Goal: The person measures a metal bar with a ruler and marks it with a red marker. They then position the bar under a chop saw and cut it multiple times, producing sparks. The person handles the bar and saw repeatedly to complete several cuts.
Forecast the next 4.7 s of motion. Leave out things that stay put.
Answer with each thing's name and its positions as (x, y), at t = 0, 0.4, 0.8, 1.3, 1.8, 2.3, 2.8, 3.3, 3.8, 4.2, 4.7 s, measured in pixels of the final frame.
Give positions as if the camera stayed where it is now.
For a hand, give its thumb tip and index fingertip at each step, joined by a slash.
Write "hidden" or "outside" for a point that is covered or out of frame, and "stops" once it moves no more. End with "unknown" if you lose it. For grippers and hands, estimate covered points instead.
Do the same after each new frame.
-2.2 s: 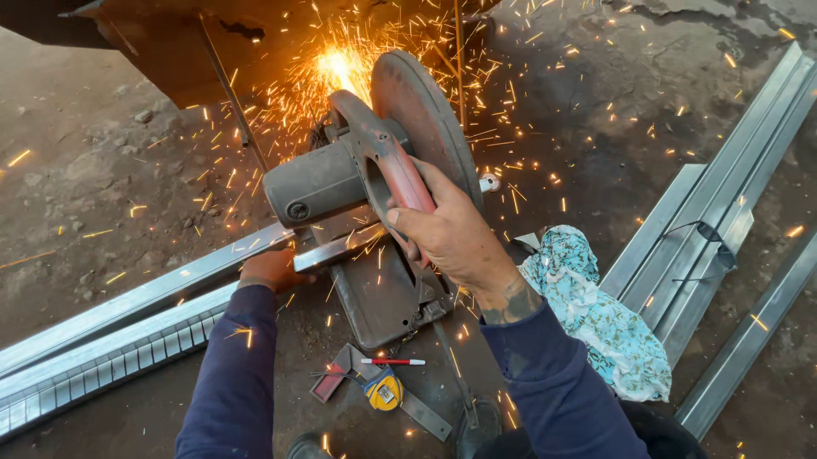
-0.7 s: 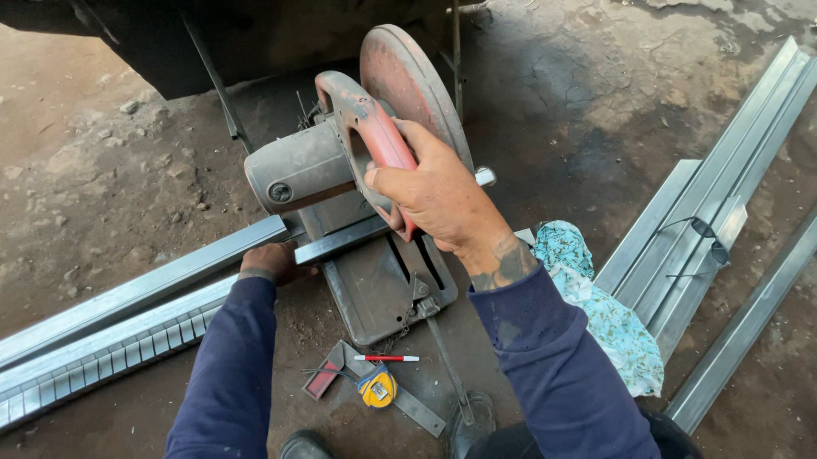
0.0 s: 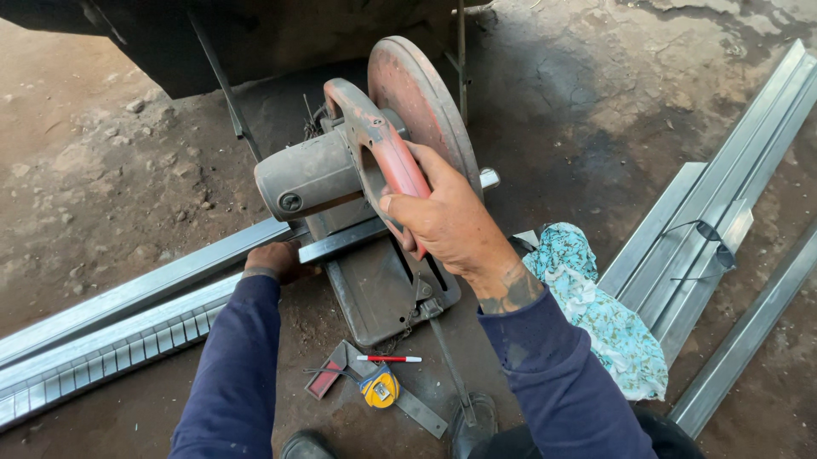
chop saw with red handle: (363, 140) (367, 144) (367, 147) (373, 155) (354, 122) (352, 125) (355, 125) (361, 137) (367, 143) (370, 147) (373, 152)
left hand: (314, 271)/(297, 250) (313, 271)/(298, 256) (319, 270)/(296, 261) (322, 270)/(300, 261) (320, 267)/(299, 257) (327, 265)/(306, 253) (323, 270)/(305, 257) (321, 268)/(304, 256) (325, 268)/(309, 255) stops
right hand: (383, 201)/(391, 148) (384, 209)/(394, 151) (383, 215)/(393, 156) (395, 231)/(403, 170) (369, 154)/(371, 111) (366, 158)/(389, 102) (370, 160)/(378, 111) (381, 193)/(384, 144) (384, 211)/(388, 154) (387, 215)/(391, 158) (394, 225)/(398, 168)

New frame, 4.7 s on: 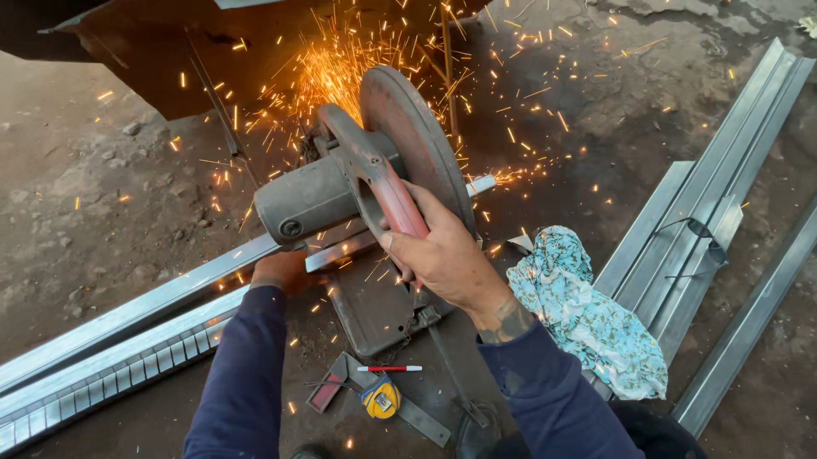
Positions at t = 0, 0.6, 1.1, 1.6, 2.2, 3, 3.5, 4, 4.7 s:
chop saw with red handle: (361, 167) (343, 144) (345, 142) (349, 152) (352, 156) (358, 162) (359, 164) (343, 144) (345, 145)
left hand: (323, 279)/(309, 272) (330, 274)/(310, 267) (329, 273)/(309, 264) (329, 274)/(311, 264) (329, 275)/(309, 267) (330, 273)/(313, 272) (324, 269)/(308, 269) (334, 269)/(309, 265) (339, 266)/(312, 260)
right hand: (385, 236)/(387, 181) (363, 186)/(369, 138) (364, 185)/(372, 137) (373, 208)/(374, 157) (371, 217)/(376, 164) (378, 231)/(379, 174) (382, 233)/(388, 176) (365, 190)/(367, 141) (365, 193)/(369, 146)

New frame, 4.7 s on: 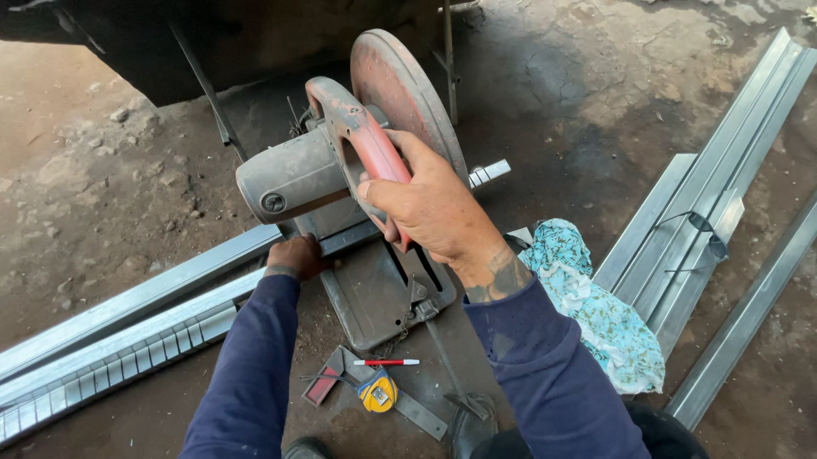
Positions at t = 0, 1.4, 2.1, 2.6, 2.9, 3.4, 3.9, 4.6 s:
chop saw with red handle: (345, 135) (360, 152) (360, 158) (345, 135) (334, 129) (321, 136) (312, 143) (310, 145)
silver square metal bar: (250, 282) (251, 284) (249, 285) (251, 289) (259, 282) (267, 275) (280, 273) (291, 266)
left hand: (338, 258)/(310, 252) (335, 260)/(315, 253) (340, 262)/(318, 255) (338, 264)/(312, 256) (338, 263)/(311, 251) (331, 273)/(299, 252) (246, 324)/(224, 292) (244, 316)/(225, 298)
right hand: (366, 187)/(370, 136) (379, 220)/(381, 160) (384, 235)/(390, 175) (360, 174)/(361, 125) (350, 159)/(356, 118) (347, 164)/(352, 122) (340, 159)/(353, 143) (354, 158)/(357, 137)

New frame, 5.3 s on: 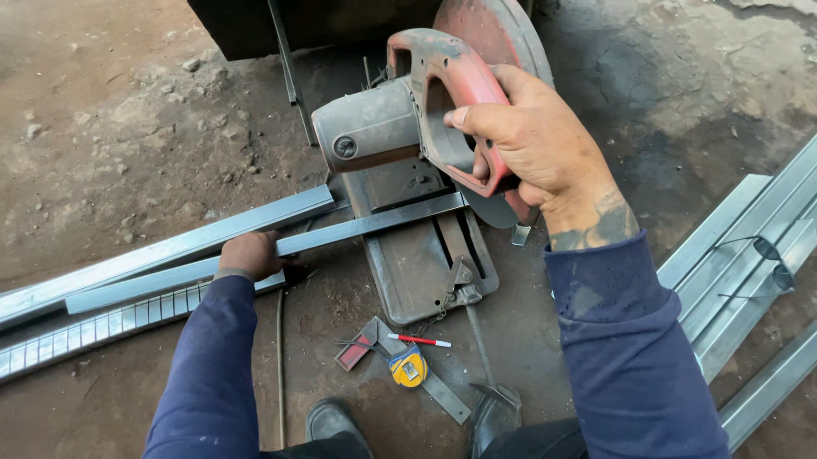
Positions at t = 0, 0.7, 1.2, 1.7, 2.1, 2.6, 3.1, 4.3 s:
chop saw with red handle: (420, 93) (429, 101) (444, 111) (444, 109) (444, 114) (448, 118) (450, 123) (442, 104)
silver square metal bar: (315, 238) (322, 236) (327, 235) (329, 234) (328, 235) (326, 235) (326, 235) (335, 232)
left hand: (291, 261)/(276, 242) (306, 263)/(276, 255) (309, 265)/(276, 256) (309, 266)/(281, 253) (306, 266)/(278, 256) (310, 263)/(292, 250) (299, 259)/(287, 255) (310, 260)/(292, 246)
right hand: (451, 114)/(460, 105) (457, 134)/(460, 112) (474, 172)/(463, 127) (469, 168)/(462, 128) (471, 181)/(461, 138) (468, 183)/(476, 131) (470, 196)/(478, 141) (464, 155)/(467, 102)

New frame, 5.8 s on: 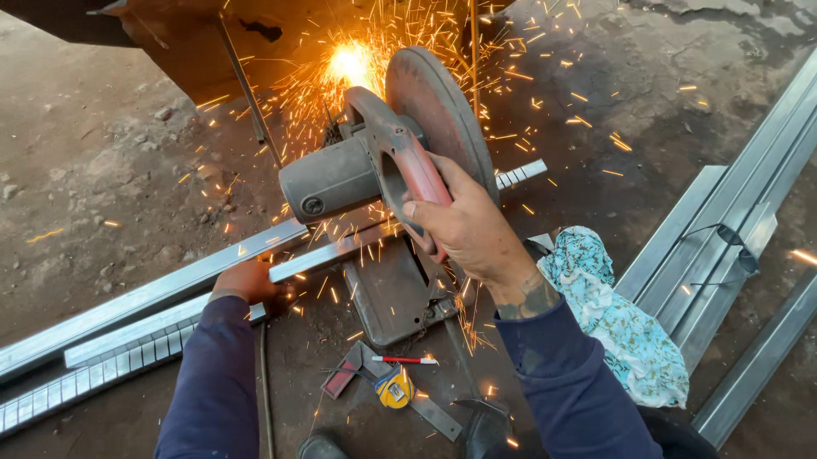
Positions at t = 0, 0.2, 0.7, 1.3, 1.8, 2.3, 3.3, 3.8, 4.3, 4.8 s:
chop saw with red handle: (387, 148) (386, 148) (387, 155) (375, 133) (372, 133) (367, 127) (373, 136) (378, 143) (379, 143) (391, 148)
right hand: (403, 210)/(412, 159) (406, 212)/(413, 161) (407, 225)/(415, 171) (395, 172)/(397, 126) (391, 171)/(395, 125) (381, 146)/(383, 127) (396, 181)/(399, 134) (400, 198)/(406, 150) (401, 202)/(408, 151) (404, 208)/(410, 154)

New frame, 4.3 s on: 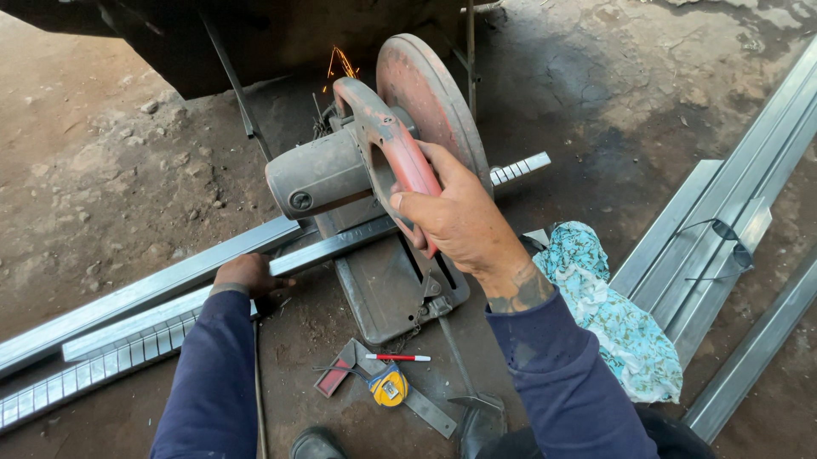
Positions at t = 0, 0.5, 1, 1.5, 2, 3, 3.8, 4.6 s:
chop saw with red handle: (371, 139) (384, 144) (391, 148) (381, 143) (370, 130) (369, 132) (382, 141) (393, 147)
left hand: (290, 285)/(268, 278) (293, 282)/(278, 274) (290, 286)/(273, 278) (290, 289)/(272, 277) (293, 283)/(276, 267) (298, 280)/(276, 273) (297, 280)/(283, 271) (304, 282)/(286, 272)
right hand: (394, 200)/(402, 147) (397, 207)/(404, 150) (404, 215)/(407, 159) (399, 209)/(403, 157) (385, 167)/(387, 119) (386, 178)/(392, 130) (395, 203)/(399, 149) (405, 212)/(411, 156)

